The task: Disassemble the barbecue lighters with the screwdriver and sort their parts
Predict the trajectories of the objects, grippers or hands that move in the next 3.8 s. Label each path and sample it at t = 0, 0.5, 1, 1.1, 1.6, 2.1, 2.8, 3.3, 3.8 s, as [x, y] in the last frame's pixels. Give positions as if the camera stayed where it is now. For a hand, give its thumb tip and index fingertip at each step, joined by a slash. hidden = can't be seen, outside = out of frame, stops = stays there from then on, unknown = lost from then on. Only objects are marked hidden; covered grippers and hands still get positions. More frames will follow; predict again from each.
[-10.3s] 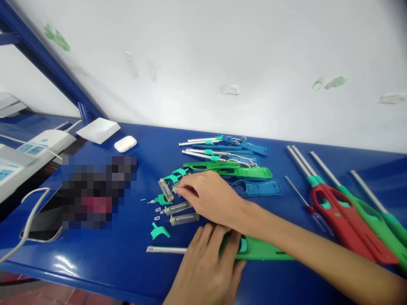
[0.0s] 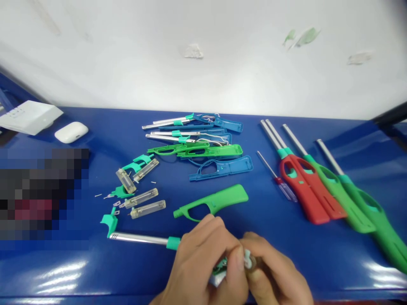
green lighter body shell: [221, 266] [221, 266] [221, 266] [221, 266] [221, 266] [235, 259] [243, 253] [246, 250] [245, 251]
clear fuel tank: [251, 262] [330, 233] [255, 215] [222, 215] [163, 187] stops
teal lighter trigger: hidden hidden [213, 260] [213, 260] [213, 260] [213, 260] [230, 253] [232, 250] [170, 200]
metal nozzle tube with teal collar: [149, 240] [149, 240] [149, 240] [149, 240] [149, 240] [138, 250] [151, 242] [156, 230] [171, 230]
left hand: [232, 246]/[239, 271] [221, 240]/[231, 267] [135, 206]/[138, 209] [115, 198]/[120, 199] [145, 240]/[154, 223] [187, 266]/[203, 264] [208, 255]/[223, 247] [210, 249]/[224, 244] [148, 211]/[153, 203]

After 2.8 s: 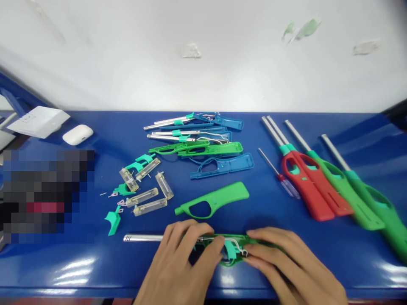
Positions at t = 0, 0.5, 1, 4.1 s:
teal lighter trigger: [230, 249] [231, 246] [170, 197] hidden
metal nozzle tube with teal collar: [153, 238] [157, 227] [172, 226] hidden
left hand: [208, 251]/[224, 243] [209, 245]/[224, 241] [149, 208]/[154, 201] unknown
right hand: [264, 257]/[246, 254] [255, 252]/[246, 248] [260, 254]/[248, 251] [256, 257]/[251, 237]

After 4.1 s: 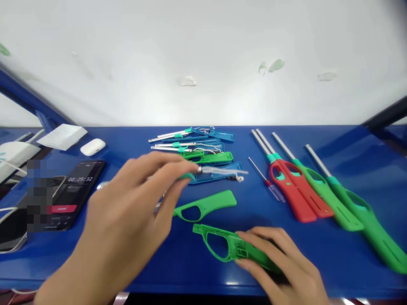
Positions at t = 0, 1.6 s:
green lighter body shell: [238, 247] [227, 194]
right hand: [244, 254]/[239, 236] [237, 204]/[220, 191]

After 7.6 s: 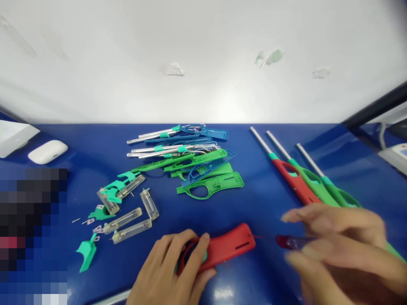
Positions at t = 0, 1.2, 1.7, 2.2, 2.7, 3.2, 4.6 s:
red barbecue lighter: [213, 252] [213, 252] [213, 252] [213, 251] [213, 251] [213, 251] [211, 260]
small screwdriver with purple handle: [284, 242] [277, 240] [281, 249] [285, 243] [285, 250] [284, 203] [262, 197]
tiny silver screw: [249, 235] [246, 235] [248, 235] [248, 234] [247, 236] [248, 235] [129, 215]
left hand: [202, 263]/[206, 236] [206, 263]/[206, 236] [204, 264]/[206, 236] [205, 264]/[206, 236] [205, 263]/[206, 237] [204, 263]/[206, 236] [206, 273]/[203, 247]
right hand: [287, 251]/[297, 249] [298, 243]/[290, 243] [342, 256]/[312, 254] [300, 250]/[302, 238] [306, 258]/[306, 259] [293, 222]/[296, 228] [136, 211]/[129, 219]

